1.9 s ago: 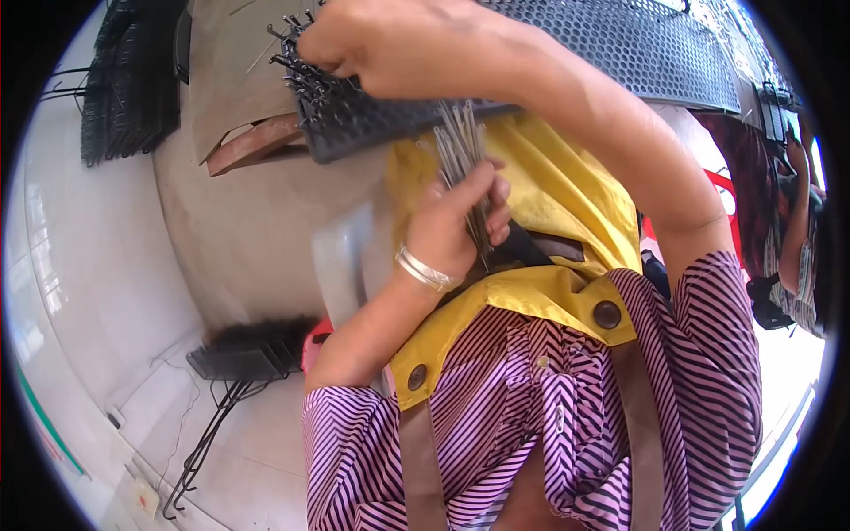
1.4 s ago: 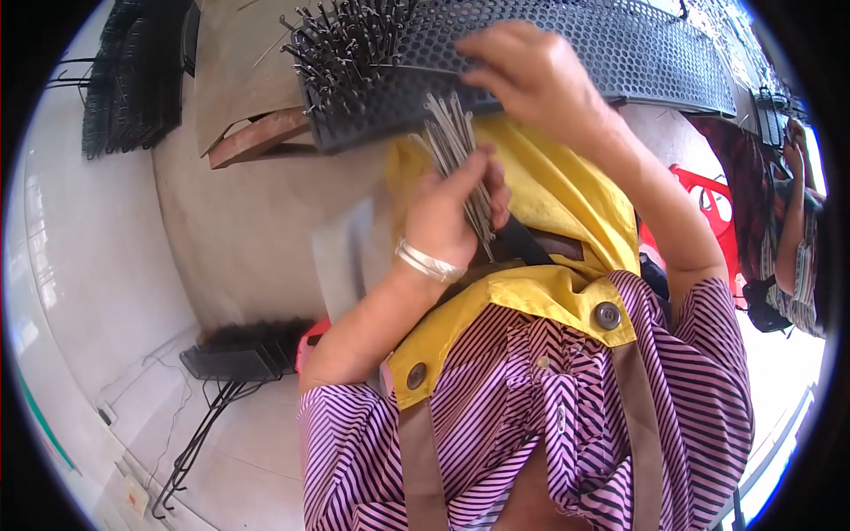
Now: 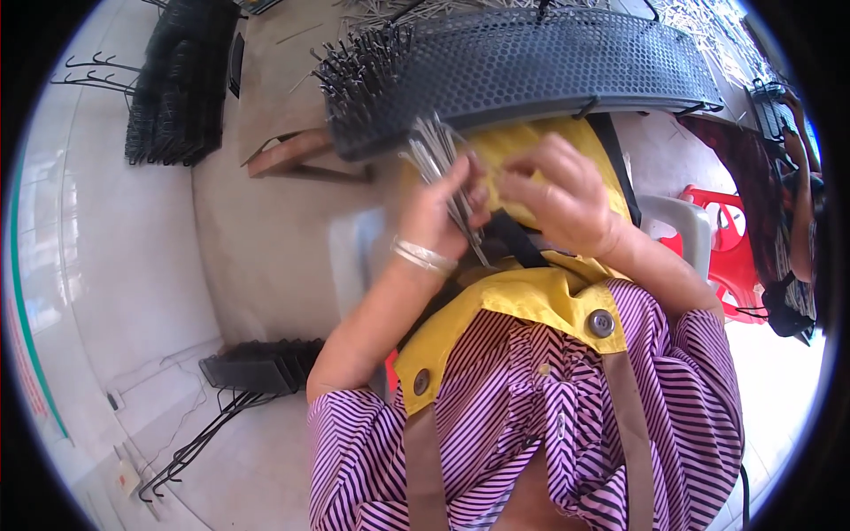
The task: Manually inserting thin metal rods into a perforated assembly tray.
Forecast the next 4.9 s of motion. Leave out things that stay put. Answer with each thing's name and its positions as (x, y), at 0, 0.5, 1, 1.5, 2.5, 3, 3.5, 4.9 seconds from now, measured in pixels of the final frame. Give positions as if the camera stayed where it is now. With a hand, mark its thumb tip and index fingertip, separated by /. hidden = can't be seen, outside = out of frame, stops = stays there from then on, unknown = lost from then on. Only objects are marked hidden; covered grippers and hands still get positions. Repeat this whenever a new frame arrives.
bundle of thin metal rods: (446, 179) (447, 193) (446, 193) (444, 192) (445, 191) (443, 193) (441, 190) (454, 199)
thin metal rod: (475, 151) (405, 64) hidden hidden hidden hidden hidden hidden
left hand: (459, 158)/(466, 160) (461, 182)/(467, 173) (465, 182)/(470, 177) (461, 182)/(468, 177) (457, 182)/(462, 169) (454, 181)/(454, 173) (454, 180)/(460, 172) (465, 184)/(473, 180)
right hand: (522, 195)/(509, 177) (427, 53)/(429, 46) (368, 76)/(377, 69) (367, 86)/(384, 68) (411, 51)/(411, 50) (414, 103)/(413, 80) (461, 135)/(462, 123) (405, 92)/(397, 85)

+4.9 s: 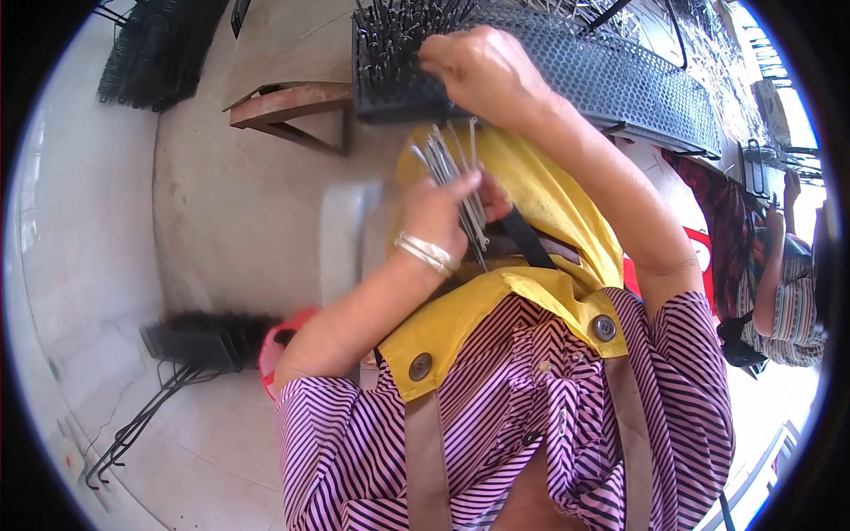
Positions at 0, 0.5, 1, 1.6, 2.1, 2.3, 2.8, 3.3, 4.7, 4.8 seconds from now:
bundle of thin metal rods: (456, 186) (460, 182) (456, 183) (461, 187) (475, 207) (476, 207) (483, 189) (497, 168) (491, 158) (490, 154)
thin metal rod: hidden (470, 145) (493, 156) (424, 74) hidden hidden hidden hidden hidden hidden
thin metal rod: hidden hidden hidden hidden hidden hidden (543, 96) (513, 10) hidden hidden
left hand: (471, 173)/(479, 170) (471, 165)/(488, 166) (470, 165)/(484, 164) (475, 174)/(485, 173) (498, 195)/(505, 195) (495, 197)/(504, 196) (504, 184)/(514, 185) (512, 164)/(522, 164) (507, 153)/(526, 161) (504, 150)/(524, 159)
right hand: (435, 65)/(429, 56) (481, 116)/(485, 113) (495, 125)/(492, 121) (448, 57)/(453, 47) (435, 84)/(425, 57) (500, 139)/(498, 119) (576, 72)/(572, 67) outside (546, 64)/(543, 66) (550, 59)/(546, 60)

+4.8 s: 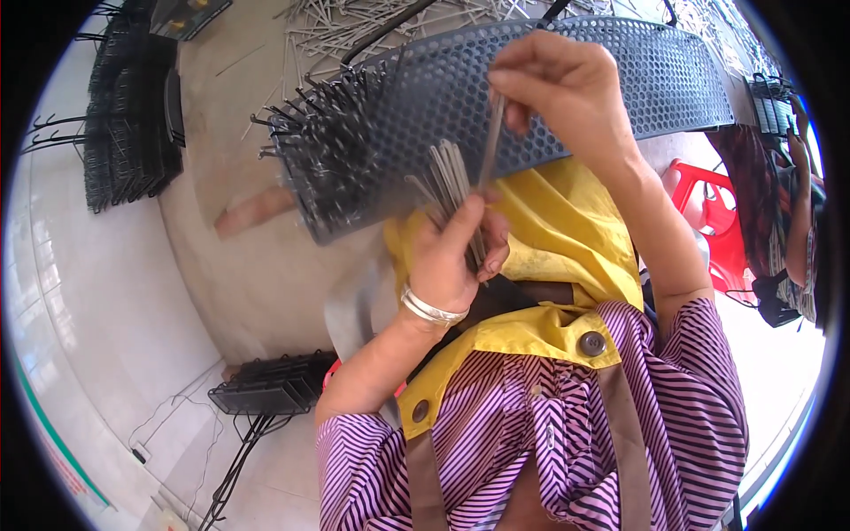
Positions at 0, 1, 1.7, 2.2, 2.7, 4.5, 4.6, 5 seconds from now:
thin metal rod: hidden (490, 119) (370, 87) hidden hidden hidden hidden hidden
thin metal rod: hidden hidden hidden (479, 76) (397, 79) hidden hidden hidden
thin metal rod: hidden hidden hidden hidden hidden (410, 54) (417, 52) (396, 65)
right hand: (490, 80)/(487, 80) (511, 60)/(509, 26) (403, 62)/(382, 53) (490, 38)/(485, 28) (433, 51)/(413, 40) (439, 16)/outside (435, 17)/(438, 2) (423, 40)/(418, 35)

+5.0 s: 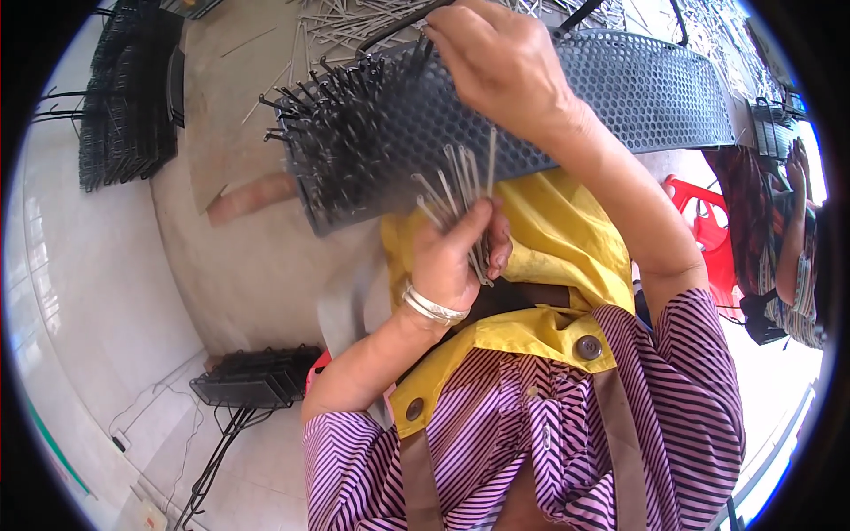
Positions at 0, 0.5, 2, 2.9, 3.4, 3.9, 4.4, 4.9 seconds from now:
bundle of thin metal rods: (465, 212) (464, 210) (458, 210) (454, 214) (457, 215) (460, 216) (465, 233) (455, 219)
thin metal rod: hidden hidden hidden (487, 105) (413, 58) hidden hidden hidden
small bunch of thin metal rods: hidden hidden hidden hidden hidden hidden (465, 180) (492, 190)
left hand: (481, 203)/(496, 203) (479, 202)/(498, 200) (470, 194)/(490, 198) (461, 199)/(485, 201) unknown
right hand: (448, 35)/(446, 29) (455, 38)/(457, 30) (484, 30)/(492, 25) (512, 78)/(512, 60) (448, 26)/(452, 9) (411, 61)/(417, 46) (468, 152)/(461, 128) (493, 152)/(492, 142)

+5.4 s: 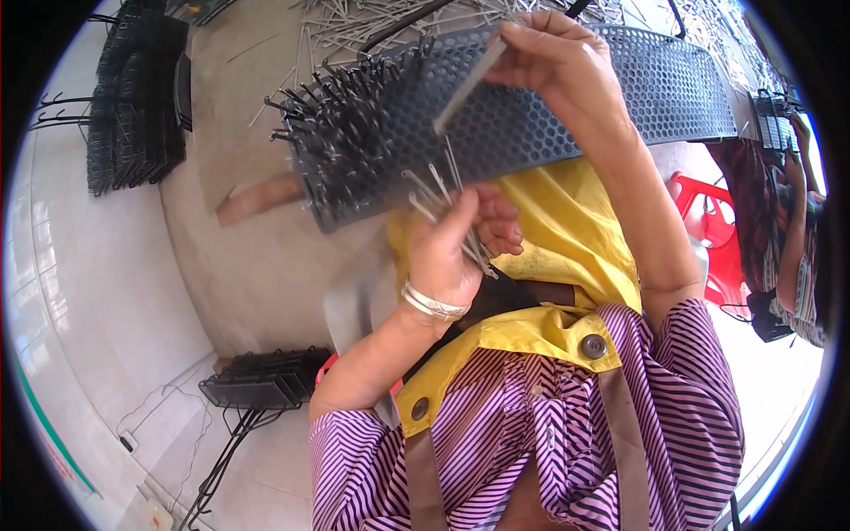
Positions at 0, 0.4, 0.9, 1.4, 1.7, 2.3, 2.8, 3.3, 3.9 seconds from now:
small bunch of thin metal rods: (471, 82) (492, 166) (509, 147) (460, 50) (426, 58) (417, 72) (408, 85) hidden hidden
left hand: (461, 191)/(492, 191) (476, 198)/(495, 190) (476, 199)/(486, 191) (477, 201)/(486, 198) (478, 201)/(487, 198) (478, 202)/(486, 201) (479, 203)/(489, 198) (481, 197)/(490, 195) (474, 211)/(480, 201)
right hand: (515, 23)/(512, 25) (485, 124)/(489, 118) (525, 80)/(522, 80) (498, 8)/(502, 3) (462, 16)/(463, 9) (443, 32)/(446, 26) (432, 52)/(440, 45) (409, 62)/(407, 54) (400, 124)/(406, 112)

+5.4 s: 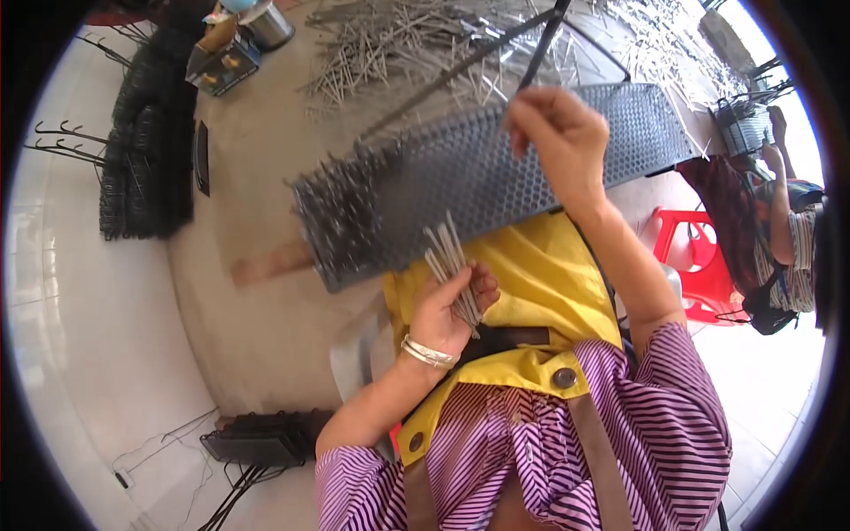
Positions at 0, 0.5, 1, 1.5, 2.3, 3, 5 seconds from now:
thin metal rod: hidden (441, 117) (417, 132) (415, 142) hidden hidden hidden
thin metal rod: hidden hidden hidden hidden (458, 244) (414, 144) hidden
right hand: (515, 111)/(510, 106) (474, 84)/(480, 78) (438, 101)/(437, 90) (427, 106)/(425, 102) (453, 212)/(451, 199) (430, 108)/(426, 102) (495, 143)/(494, 128)

